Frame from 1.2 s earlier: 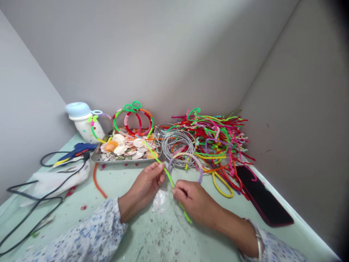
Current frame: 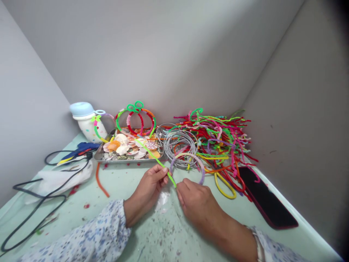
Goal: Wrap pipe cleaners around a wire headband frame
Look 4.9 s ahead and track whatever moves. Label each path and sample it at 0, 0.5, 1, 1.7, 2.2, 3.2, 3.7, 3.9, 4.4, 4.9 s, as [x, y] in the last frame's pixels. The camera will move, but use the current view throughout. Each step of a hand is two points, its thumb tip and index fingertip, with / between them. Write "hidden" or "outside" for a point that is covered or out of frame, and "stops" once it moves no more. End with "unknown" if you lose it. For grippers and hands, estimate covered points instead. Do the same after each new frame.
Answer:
lime green pipe cleaner: [165, 170] [164, 169] [162, 167] [159, 162] [158, 162] stops
right hand: [183, 191]/[179, 197] [180, 187]/[175, 195] [179, 194]/[178, 201] [175, 189]/[177, 196] [178, 179]/[174, 192] [174, 186]/[174, 198] [176, 190]/[177, 199] [184, 189]/[181, 199] [177, 182]/[173, 197] [182, 191]/[182, 199]

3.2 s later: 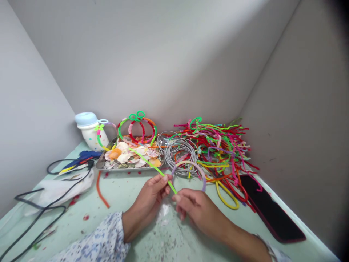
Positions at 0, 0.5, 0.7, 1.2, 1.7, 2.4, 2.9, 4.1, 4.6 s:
lime green pipe cleaner: [158, 171] [156, 170] [156, 170] [156, 169] [157, 171] [158, 171] [162, 172] [164, 173] [171, 192]
left hand: [172, 177]/[172, 179] [171, 176]/[171, 179] [171, 176]/[170, 180] [170, 175]/[171, 178] [170, 175]/[171, 178] [171, 176]/[170, 179] [175, 180]/[177, 183] [173, 179]/[170, 186] [172, 179]/[175, 179]
right hand: [176, 196]/[176, 209] [177, 200]/[179, 209] [185, 199]/[183, 209] [179, 192]/[174, 208] [183, 201]/[183, 210] [181, 201]/[186, 214] [177, 191]/[177, 203] [179, 203]/[179, 211] [175, 200]/[177, 213]

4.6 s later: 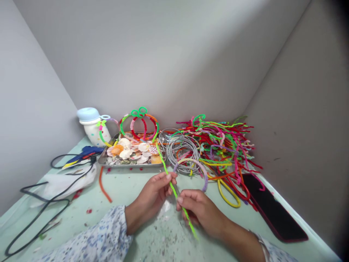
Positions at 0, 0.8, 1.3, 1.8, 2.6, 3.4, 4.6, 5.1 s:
lime green pipe cleaner: [173, 188] [175, 186] [180, 195] [181, 201] [183, 209] [213, 171] [198, 214] [201, 213]
partly wrapped wire headband: [191, 160] [191, 160] [191, 161] [191, 160] [190, 159] [190, 160] [183, 154] [183, 153]
left hand: [174, 176]/[177, 176] [174, 175]/[174, 175] [180, 184]/[180, 187] [172, 173]/[173, 177] [169, 171]/[167, 172] [172, 174]/[169, 169] [168, 168]/[172, 167] [170, 170]/[174, 170]
right hand: [177, 197]/[179, 210] [181, 196]/[184, 207] [179, 197]/[180, 210] [180, 204]/[184, 216] [175, 205]/[179, 222] [214, 165]/[212, 170] [188, 210]/[187, 212] [190, 203]/[190, 206]

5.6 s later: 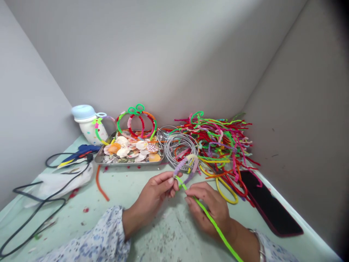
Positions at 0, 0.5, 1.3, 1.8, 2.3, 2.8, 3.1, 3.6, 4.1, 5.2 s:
lime green pipe cleaner: [208, 216] [210, 216] [210, 218] [212, 217] [208, 223] [209, 222] [211, 224] [209, 226] [239, 220] [208, 141]
partly wrapped wire headband: [190, 156] [192, 159] [197, 165] [200, 169] [193, 178] [190, 179] [191, 179] [190, 182] [187, 186] [181, 194]
left hand: [176, 180]/[180, 181] [177, 180]/[181, 175] [178, 181]/[179, 177] [180, 182]/[181, 179] [182, 184]/[186, 182] [184, 185]/[186, 183] [185, 185]/[185, 185] [186, 186]/[187, 185] [185, 188]/[188, 186] [189, 194]/[188, 195]
right hand: [191, 197]/[187, 193] [192, 196]/[188, 194] [193, 198]/[188, 197] [193, 193]/[188, 189] [194, 191]/[186, 188] [195, 191]/[187, 188] [197, 192]/[188, 189] [195, 191]/[188, 190] [194, 189]/[191, 191] [192, 185]/[195, 194]

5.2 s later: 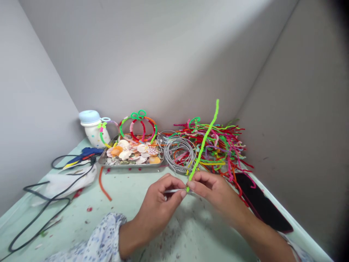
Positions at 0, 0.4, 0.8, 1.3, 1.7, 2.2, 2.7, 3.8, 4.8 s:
lime green pipe cleaner: [203, 143] [196, 150] [193, 152] [217, 141] [209, 142] [221, 140] [214, 145] [195, 152] [185, 147]
left hand: [187, 191]/[186, 192] [187, 193]/[187, 197] [185, 195]/[187, 198] [188, 191]/[188, 192] [186, 193]/[187, 196] [185, 190]/[186, 192] [185, 191]/[190, 196] [187, 195]/[189, 198] [183, 192]/[179, 192]
right hand: [189, 182]/[192, 191] [189, 184]/[193, 194] [188, 185]/[192, 195] [191, 182]/[191, 190] [189, 183]/[193, 193] [189, 183]/[191, 189] [192, 182]/[191, 189] [188, 183]/[191, 192] [187, 194]/[185, 191]

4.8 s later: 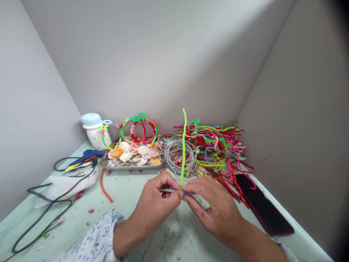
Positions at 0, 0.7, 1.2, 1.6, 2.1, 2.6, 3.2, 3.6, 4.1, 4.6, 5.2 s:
lime green pipe cleaner: [184, 149] [185, 159] [184, 158] [179, 161] [177, 164] [173, 163] [173, 163] [171, 163] [167, 166] [167, 165] [165, 163]
partly wrapped wire headband: [185, 193] [183, 185] [186, 175] [186, 171] [186, 170] [185, 167] [184, 167] [183, 165] [181, 172] [178, 187] [175, 186]
left hand: [183, 193]/[178, 194] [182, 189]/[183, 187] [183, 189]/[186, 192] [182, 190]/[187, 193] [181, 190]/[186, 192] [179, 191]/[185, 194] [180, 190]/[187, 193] [180, 192]/[185, 194] [180, 192]/[183, 194] [181, 193]/[182, 191] [183, 190]/[181, 187]

